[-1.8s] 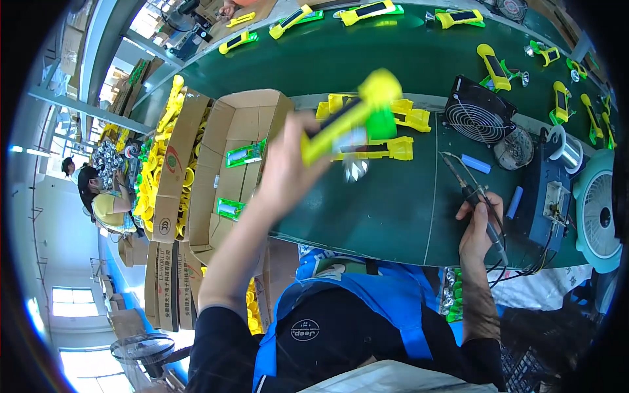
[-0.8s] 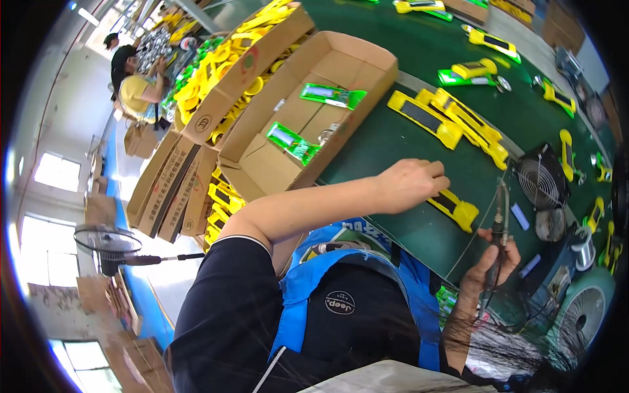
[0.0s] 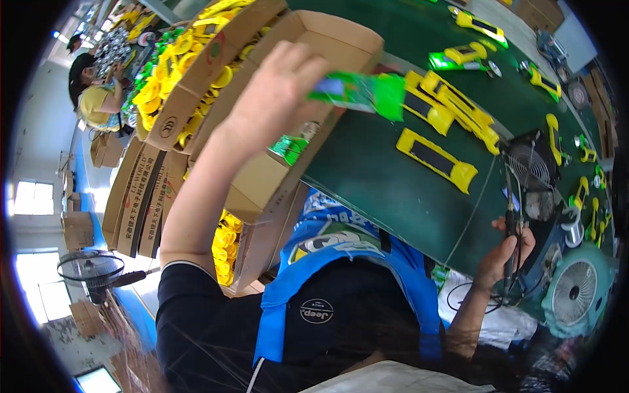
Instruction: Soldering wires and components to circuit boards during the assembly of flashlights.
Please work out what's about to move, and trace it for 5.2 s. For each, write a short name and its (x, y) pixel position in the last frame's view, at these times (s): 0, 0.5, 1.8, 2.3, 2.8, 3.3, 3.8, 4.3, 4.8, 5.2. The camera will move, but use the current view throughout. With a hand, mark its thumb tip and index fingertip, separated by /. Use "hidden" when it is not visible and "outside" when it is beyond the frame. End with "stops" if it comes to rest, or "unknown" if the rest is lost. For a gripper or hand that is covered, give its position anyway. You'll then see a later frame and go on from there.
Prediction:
soldering iron: (512, 224) (483, 250) (463, 242) (460, 242) (469, 241) (496, 215) (483, 181) (486, 213) (474, 200) (471, 200)
yellow flashlight shell with solar panel: (435, 159) (435, 159) (435, 159) (435, 159) (435, 159) (435, 159) (440, 156) (450, 181) (442, 182) (440, 182)
green flashlight shell with circuit board: (354, 93) (425, 194) (402, 190) stops
left hand: (315, 100)/(334, 68) (411, 207)/(436, 198) (420, 201)/(426, 197) (419, 200)/(424, 197) (419, 199)/(425, 197) (420, 199)/(426, 196) (435, 170)/(433, 160) (422, 171)/(419, 171) (424, 160)/(423, 157) (424, 160)/(422, 159)
right hand: (512, 238)/(518, 225) (493, 256)/(490, 247) (470, 242)/(471, 240) (465, 243)/(469, 241) (477, 243)/(478, 238) (497, 225)/(505, 215) (472, 189)/(488, 177) (478, 221)/(492, 211) (482, 197)/(479, 194) (477, 194)/(474, 193)

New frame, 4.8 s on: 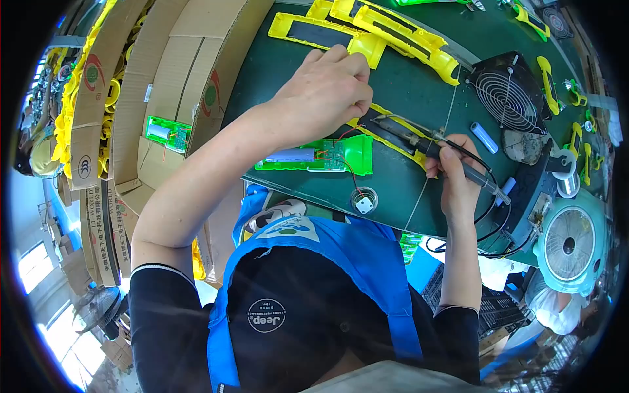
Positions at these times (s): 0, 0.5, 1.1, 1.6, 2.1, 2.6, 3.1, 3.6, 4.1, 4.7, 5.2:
soldering iron: (434, 151) (429, 151) (431, 154) (447, 159) (454, 158) (442, 144) (460, 171) (455, 163) (465, 171) (441, 172) (442, 163)
green flashlight shell with circuit board: (316, 155) (316, 155) (316, 155) (316, 155) (316, 155) (348, 162) stops
left hand: (354, 108)/(353, 104) (357, 108)/(354, 107) (352, 110)/(356, 107) (355, 106)/(353, 106) (347, 125)/(348, 115) (384, 152)/(393, 147) (379, 144)/(381, 141) (382, 145)/(380, 144) (380, 144)/(381, 142) (384, 144)/(382, 142) (378, 136)/(381, 133)
right hand: (444, 148)/(441, 142) (436, 144)/(434, 140) (434, 148)/(436, 144) (461, 167)/(458, 155) (463, 167)/(463, 155) (456, 156)/(452, 141) (472, 165)/(464, 162) (459, 160)/(459, 155) (474, 172)/(472, 163) (426, 182)/(446, 165) (433, 177)/(450, 161)

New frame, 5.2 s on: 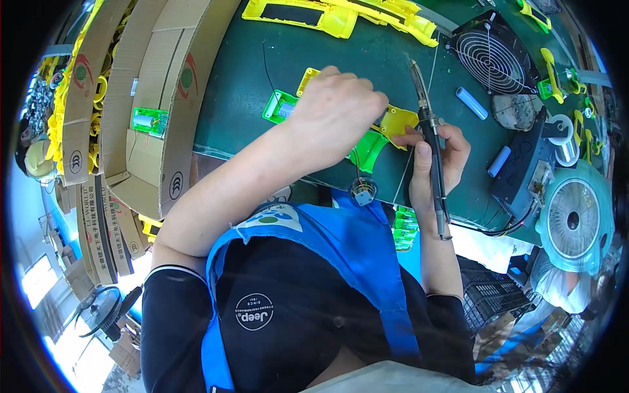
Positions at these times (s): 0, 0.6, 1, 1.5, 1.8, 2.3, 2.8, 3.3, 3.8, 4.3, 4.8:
soldering iron: (429, 130) (450, 164) (429, 158) (421, 165) (419, 166) (450, 159) (425, 177) (415, 175) (461, 170) (424, 135) (427, 137)
yellow flashlight shell with solar panel: (359, 107) (361, 104) (361, 104) (361, 104) (361, 104) (361, 104) (361, 104) (361, 104) (361, 104) (365, 105) (373, 102)
green flashlight shell with circuit board: (324, 127) (324, 127) (324, 127) (324, 127) (324, 127) (324, 127) (324, 127) (324, 127) (324, 127) (324, 127) (341, 132)
left hand: (359, 105)/(362, 102) (313, 124)/(318, 120) (333, 143)/(337, 142) (333, 141)/(337, 137) (333, 141)/(337, 137) (335, 139)/(337, 137) (335, 140)/(337, 136) (334, 140)/(335, 136) (332, 144)/(334, 139) (364, 117)/(358, 113) (365, 107)/(363, 93)
right hand: (420, 144)/(438, 128) (458, 175)/(458, 155) (447, 153)/(438, 147) (429, 159)/(428, 152) (425, 163)/(427, 155) (462, 162)/(456, 146) (440, 175)/(439, 165) (420, 175)/(426, 166) (475, 176)/(472, 161) (405, 149)/(429, 133) (413, 151)/(435, 136)

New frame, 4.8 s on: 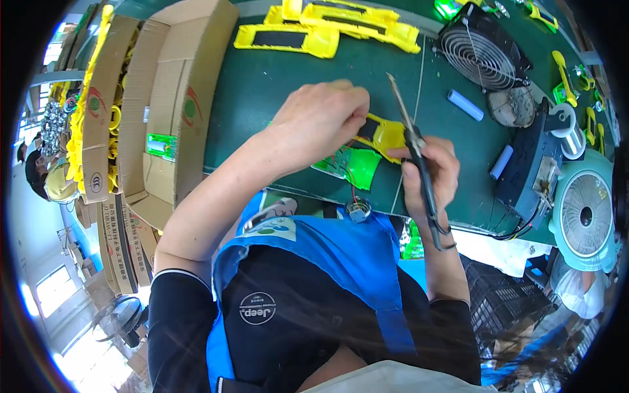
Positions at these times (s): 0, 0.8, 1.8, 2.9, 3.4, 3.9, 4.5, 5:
soldering iron: (416, 148) (463, 148) (391, 154) (475, 200) (442, 200) (412, 197) (410, 197) (407, 201)
yellow flashlight shell with solar panel: (354, 122) outside outside hidden hidden hidden hidden hidden
green flashlight shell with circuit board: (326, 155) outside outside hidden hidden hidden hidden hidden
green flashlight shell with circuit board: (163, 146) (163, 146) (163, 146) (345, 149) (333, 149) stops
yellow flashlight shell with solar panel: (369, 28) (369, 28) (334, 140) (357, 104) stops
left hand: (353, 125)/(349, 112) (301, 36)/outside (270, 147)/(271, 131) (320, 162)/(340, 133) (346, 160)/(354, 154) (338, 159)/(337, 155) (335, 154)/(337, 152) (336, 154)/(338, 150)
right hand: (403, 164)/(424, 146) (459, 162)/(470, 148) (387, 157)/(400, 134) (481, 221)/(486, 195) (456, 207)/(451, 193) (425, 203)/(429, 196) (419, 200)/(425, 194) (411, 204)/(421, 197)

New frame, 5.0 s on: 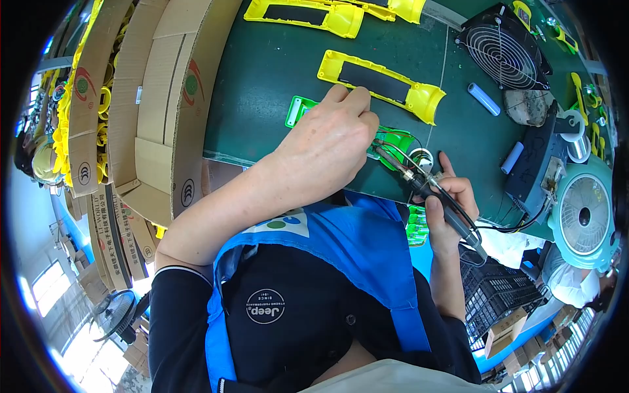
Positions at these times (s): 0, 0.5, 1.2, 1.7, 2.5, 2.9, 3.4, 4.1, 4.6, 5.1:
soldering iron: (425, 188) (468, 184) (448, 95) (445, 127) (438, 140) (438, 141) (464, 145) (440, 145) (475, 142) (463, 130)
green flashlight shell with circuit board: (349, 130) (349, 130) (334, 134) (328, 143) stops
yellow flashlight shell with solar panel: (380, 84) (380, 84) (380, 84) (396, 121) (400, 126) (401, 127) (403, 127) (402, 127) (405, 129) (408, 127)
left hand: (355, 136)/(358, 132) (352, 137)/(356, 132) (334, 142)/(342, 130) (369, 123)/(378, 117) (360, 110)/(359, 109) (365, 109)/(361, 109) (363, 108)/(362, 108) (363, 109)/(363, 109) (359, 111)/(360, 109) (369, 113)/(374, 106)
right hand: (429, 191)/(439, 184) (478, 200)/(480, 181) (437, 111)/(456, 92) (436, 137)/(451, 120) (448, 134)/(447, 131) (446, 136)/(446, 132) (474, 145)/(468, 136) (451, 139)/(450, 136) (487, 158)/(484, 138) (478, 147)/(472, 131)

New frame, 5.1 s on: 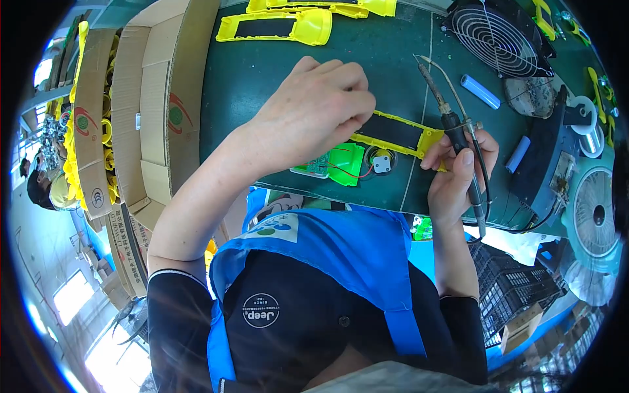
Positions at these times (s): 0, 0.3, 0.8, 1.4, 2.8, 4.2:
soldering iron: (455, 132) (451, 129) (450, 128) (482, 153) (470, 170) (464, 166)
yellow flashlight shell with solar panel: (393, 134) (392, 135) (391, 122) (374, 118) (342, 138) (342, 138)
left hand: (351, 122)/(353, 115) (350, 121)/(354, 102) (301, 65)/(285, 67) (319, 106)/(328, 91) (346, 146)/(347, 143) (341, 143)/(341, 142)
right hand: (471, 153)/(468, 131) (466, 145)/(463, 130) (461, 141)/(459, 127) (486, 199)/(506, 157) (494, 168)/(482, 154) (472, 180)/(476, 159)

